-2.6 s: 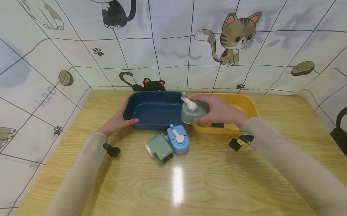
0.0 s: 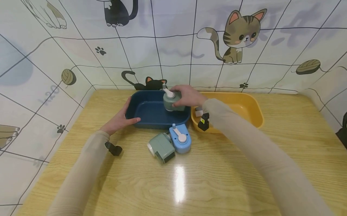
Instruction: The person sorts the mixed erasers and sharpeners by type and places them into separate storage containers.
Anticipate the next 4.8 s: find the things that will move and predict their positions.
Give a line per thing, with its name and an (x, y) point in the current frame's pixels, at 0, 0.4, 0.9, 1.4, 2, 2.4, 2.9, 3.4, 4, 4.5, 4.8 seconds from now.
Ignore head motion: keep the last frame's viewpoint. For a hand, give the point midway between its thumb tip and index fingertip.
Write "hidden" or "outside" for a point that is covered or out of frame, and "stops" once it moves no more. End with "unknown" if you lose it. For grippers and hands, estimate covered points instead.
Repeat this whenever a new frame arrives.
right hand: (173, 98) (173, 98) (173, 99) (173, 99) (173, 97) (174, 101) (177, 108) (177, 123) (179, 134) (181, 139) (179, 143)

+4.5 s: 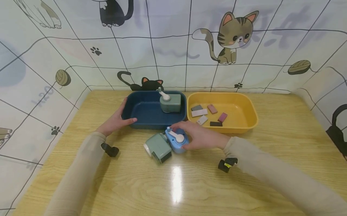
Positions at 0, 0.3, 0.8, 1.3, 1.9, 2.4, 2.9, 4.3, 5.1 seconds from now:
blue crank pencil sharpener: (178, 139) (177, 139) (178, 139) (179, 139) (179, 138) (179, 137) (183, 136) (184, 126) (180, 117)
right hand: (178, 138) (176, 143) (179, 144) (181, 137) (180, 135) (180, 135) (183, 135) (185, 124) (181, 114)

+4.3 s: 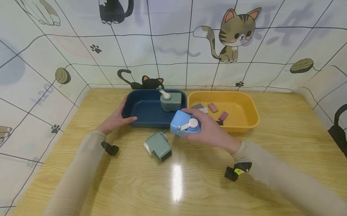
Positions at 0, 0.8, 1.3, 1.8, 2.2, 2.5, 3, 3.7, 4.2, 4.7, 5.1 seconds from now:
blue crank pencil sharpener: (185, 125) (181, 116) (179, 113) (174, 111) (171, 108) (171, 109) (171, 110) (171, 113) stops
right hand: (185, 123) (182, 113) (178, 110) (174, 107) (171, 105) (170, 106) (171, 108) (171, 113) (173, 112) (174, 110) (177, 113)

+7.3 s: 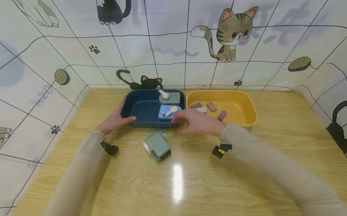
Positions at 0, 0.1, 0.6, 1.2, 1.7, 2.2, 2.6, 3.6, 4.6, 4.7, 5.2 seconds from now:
green crank pencil sharpener: (157, 146) (157, 146) (157, 146) (157, 146) (157, 146) (157, 146) (157, 145) (156, 147) (152, 150) (151, 150) (149, 145)
right hand: (178, 128) (178, 129) (175, 135) (169, 141) (164, 142) (161, 143) (158, 145) (156, 148) (151, 151) (150, 150) (147, 146)

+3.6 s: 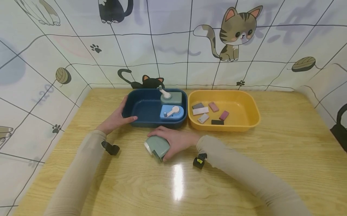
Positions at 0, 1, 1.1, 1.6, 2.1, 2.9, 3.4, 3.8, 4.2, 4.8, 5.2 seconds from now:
green crank pencil sharpener: (158, 147) (153, 150) (153, 150) (151, 145) (148, 138) (147, 118) (147, 108) (142, 103) (141, 101) (142, 101) (142, 105)
right hand: (157, 148) (152, 151) (152, 151) (149, 146) (146, 138) (146, 117) (146, 106) (141, 101) (139, 98) (141, 100) (140, 103)

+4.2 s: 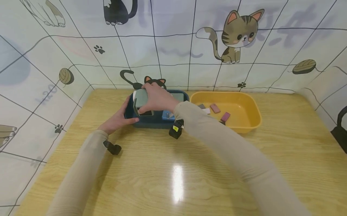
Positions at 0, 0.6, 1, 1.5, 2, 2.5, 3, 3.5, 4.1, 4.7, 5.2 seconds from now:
green crank pencil sharpener: (144, 101) (145, 102) (144, 105) (144, 107) (146, 110) stops
right hand: (142, 99) (143, 100) (143, 104) (143, 105) (146, 110) (146, 106) (145, 104) (154, 107) (170, 110) (191, 115) unknown

